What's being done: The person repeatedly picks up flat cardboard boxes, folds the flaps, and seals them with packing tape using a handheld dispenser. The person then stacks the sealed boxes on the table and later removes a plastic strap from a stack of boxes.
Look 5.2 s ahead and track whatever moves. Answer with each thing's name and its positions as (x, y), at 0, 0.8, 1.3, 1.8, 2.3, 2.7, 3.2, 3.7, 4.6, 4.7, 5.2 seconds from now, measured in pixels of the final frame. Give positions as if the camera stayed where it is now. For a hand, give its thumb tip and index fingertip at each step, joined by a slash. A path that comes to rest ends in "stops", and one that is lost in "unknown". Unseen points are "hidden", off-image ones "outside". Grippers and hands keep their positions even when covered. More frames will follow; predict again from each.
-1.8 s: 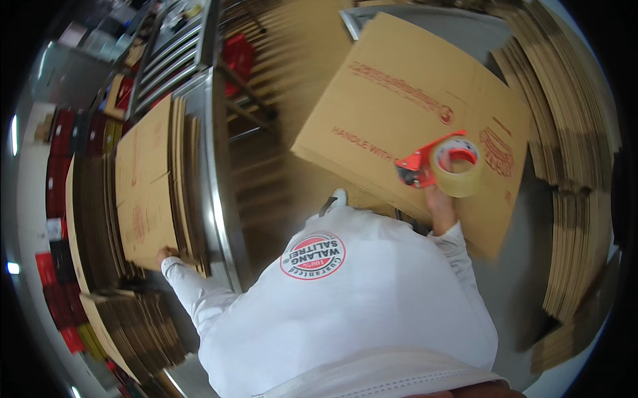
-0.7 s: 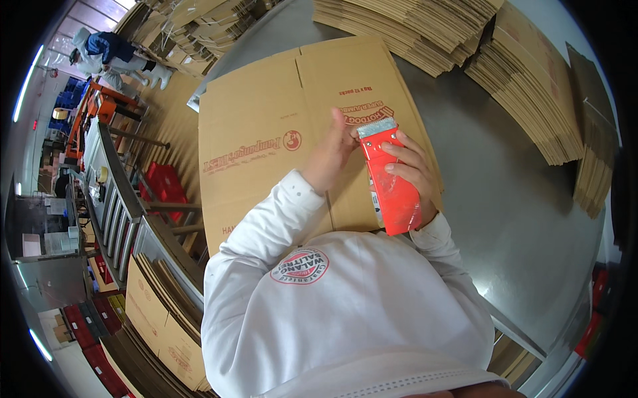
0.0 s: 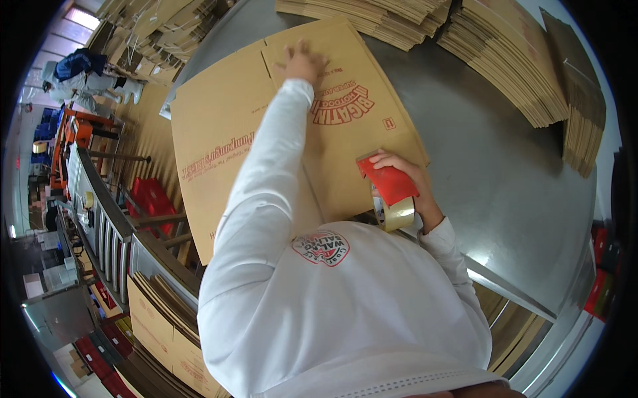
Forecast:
red tape dispenser with clear tape roll: (391, 191) (437, 154) (438, 155) (448, 158) (388, 181) (246, 215) (268, 232) (237, 177) (359, 130) (359, 124) (324, 121)
flat printed cardboard box: (294, 139) (294, 139) (266, 134) (125, 80) (242, 145) (209, 170) (209, 170) (209, 170) (228, 181) (221, 189) (161, 328)
left hand: (325, 60)/(311, 52) (301, 69)/(292, 57) (200, 89)/(187, 86) unknown
right hand: (375, 194)/(379, 169) (432, 142)/(428, 139) (437, 143)/(428, 140) (454, 140)/(431, 143) (393, 183)/(372, 133) (246, 227)/(231, 211) (260, 237)/(247, 220) (230, 179)/(236, 177) (355, 118)/(342, 121) (353, 115)/(340, 119) (328, 102)/(305, 111)

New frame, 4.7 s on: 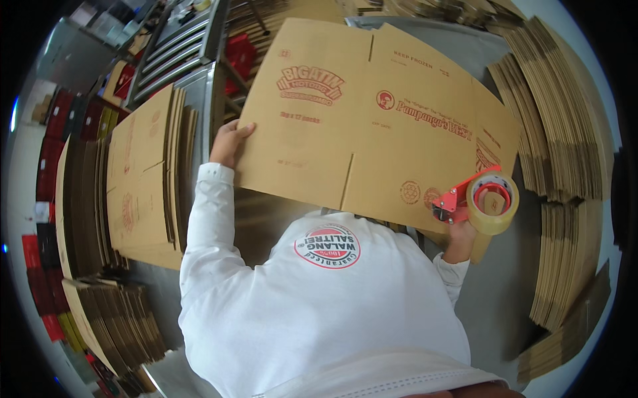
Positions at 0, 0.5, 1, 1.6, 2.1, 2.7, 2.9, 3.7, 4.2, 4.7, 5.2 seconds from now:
red tape dispenser with clear tape roll: (480, 200) (471, 174) (465, 207) (504, 229) (471, 243) (483, 201) (477, 231) (492, 250) (507, 269) (430, 189) (412, 169)
flat printed cardboard box: (361, 119) (146, 145) (138, 162) stops
flat printed cardboard box: (496, 134) (496, 134) (496, 134) (496, 134) (496, 134) (496, 134) (496, 134) (413, 93) (429, 78) (404, 121) (404, 121)
left hand: (252, 125)/(254, 122) (141, 210)/(135, 212) (271, 97)/(290, 95) (516, 175)/(522, 190) (506, 127)/(505, 118) (462, 198)/(484, 182) (464, 205)/(487, 184) outside (418, 127)/(426, 123) (389, 104)/(439, 146) (401, 108)/(416, 120)
right hand: (485, 192)/(474, 184) (487, 170)/(470, 156) (461, 194)/(479, 180) (488, 222)/(516, 224) (461, 238)/(478, 227) (484, 198)/(482, 193) (485, 228)/(479, 221) (498, 250)/(493, 240) (519, 259)/(514, 240) (406, 196)/(437, 184) (390, 169)/(412, 158)

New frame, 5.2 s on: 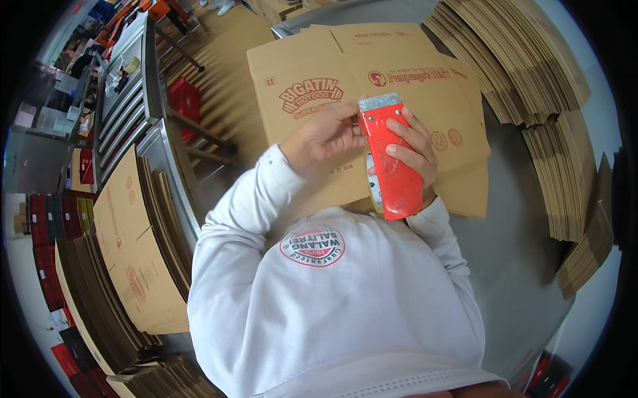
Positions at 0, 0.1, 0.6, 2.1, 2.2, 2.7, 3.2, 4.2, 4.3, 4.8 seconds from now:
red tape dispenser with clear tape roll: (391, 157) (392, 159) hidden (342, 134) (341, 125) (444, 159) (453, 140) (470, 185) (487, 185) (453, 172)
flat printed cardboard box: (364, 109) (364, 109) (364, 109) (364, 109) (364, 109) (358, 106) (158, 132) (148, 254) stops
left hand: (357, 100)/(376, 105) (359, 101)/(376, 109) (371, 119)/(385, 125) (330, 132)/(336, 111) (333, 146)/(335, 117) (284, 139)/(271, 131) (134, 223)/(125, 225) (448, 102)/(473, 133) (473, 118)/(489, 138) (429, 0)/(432, 10)

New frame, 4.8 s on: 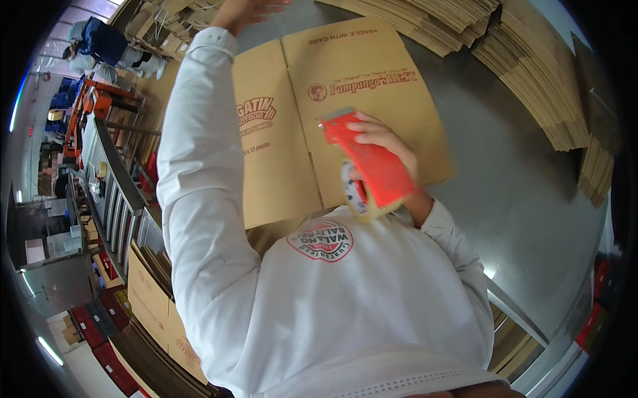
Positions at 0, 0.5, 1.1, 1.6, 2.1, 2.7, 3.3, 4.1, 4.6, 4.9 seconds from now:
red tape dispenser with clear tape roll: (367, 165) (275, 201) (262, 177) (322, 171) (472, 219) (495, 239) (432, 233) (349, 215) (339, 200) (336, 134)
flat printed cardboard box: (309, 119) (309, 119) (309, 119) (309, 119) (309, 124) (252, 51) (280, 132) (312, 135) stops
left hand: outside (226, 43)/(229, 43) (264, 111)/(264, 91) (285, 177)/(278, 127) (336, 204)/(356, 181) (155, 134)/(152, 114) (327, 196)/(352, 199) (216, 58)/(227, 50) (282, 113)/(271, 94) (322, 158)/(310, 131)
right hand: (351, 172)/(358, 140) (268, 198)/(262, 175) (262, 163)/(267, 154) (320, 162)/(315, 161) (490, 204)/(453, 194) (511, 226)/(473, 211) (434, 237)/(429, 172) (338, 224)/(333, 203) (317, 193)/(321, 182) (329, 131)/(325, 133)

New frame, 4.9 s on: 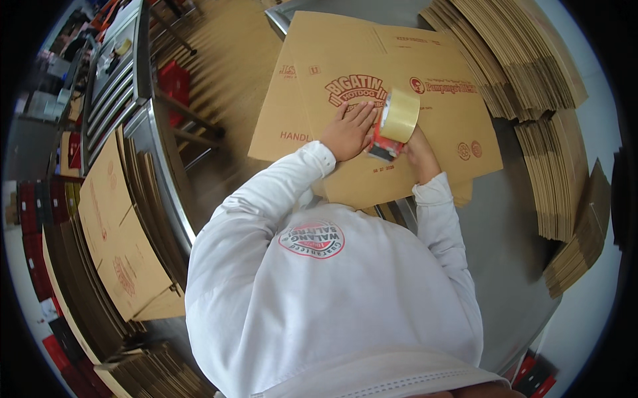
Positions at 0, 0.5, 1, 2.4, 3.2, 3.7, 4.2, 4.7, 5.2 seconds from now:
red tape dispenser with clear tape roll: (395, 123) (463, 200) (471, 177) (488, 164) (442, 184) (467, 185) (496, 206) (510, 220) (463, 178)
flat printed cardboard box: (399, 111) (404, 112) (230, 93) (111, 231) stops
flat printed cardboard box: (281, 114) (281, 114) (281, 114) (281, 114) (281, 114) (281, 114) (376, 98) (369, 97) (360, 94)
left hand: (371, 136)/(375, 109) (317, 189)/(320, 207) (195, 200)/(201, 187) (470, 106)/(478, 120) (434, 74)/(432, 54) (438, 141)/(448, 112) (359, 28)/(345, 19) unknown
right hand: (393, 117)/(384, 118) (469, 187)/(457, 183) (484, 160)/(448, 151) (470, 160)/(496, 151) (438, 171)/(441, 161) (467, 176)/(463, 171) (493, 200)/(494, 194) (522, 216)/(509, 193) (449, 188)/(476, 153)

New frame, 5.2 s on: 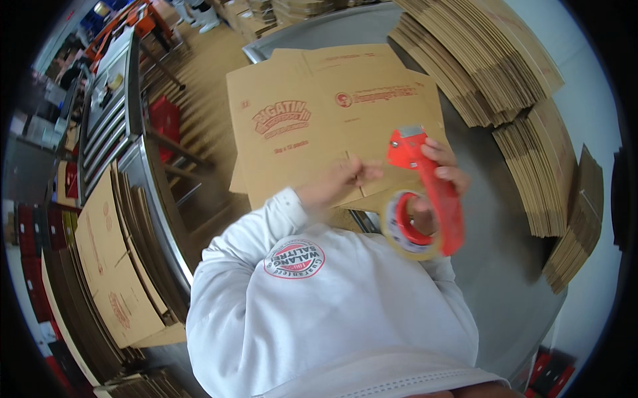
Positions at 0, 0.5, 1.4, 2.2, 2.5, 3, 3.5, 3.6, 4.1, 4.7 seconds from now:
red tape dispenser with clear tape roll: (424, 194) (337, 177) (323, 193) (318, 196) (320, 197) (313, 135) (379, 174) (391, 169) (396, 143) (402, 151)
flat printed cardboard box: (334, 124) (334, 124) (334, 124) (334, 124) (334, 124) (334, 124) (334, 124) (324, 125) (124, 191) (110, 280)
left hand: (360, 164)/(377, 173) (308, 128)/(337, 133) (263, 37)/(263, 38) (274, 56)/(272, 62) (278, 73)/(280, 70) (294, 95)/(285, 76) (275, 109)/(245, 87) (247, 138)/(237, 136) (111, 269)/(106, 272) (115, 245)/(100, 251)
right hand: (411, 205)/(435, 168) (325, 186)/(329, 166) (309, 197)/(312, 172) (301, 189)/(307, 175) (303, 190)/(309, 176) (301, 132)/(301, 131) (371, 169)/(377, 156) (384, 165)/(385, 155) (387, 131)/(376, 132) (392, 151)/(394, 142)

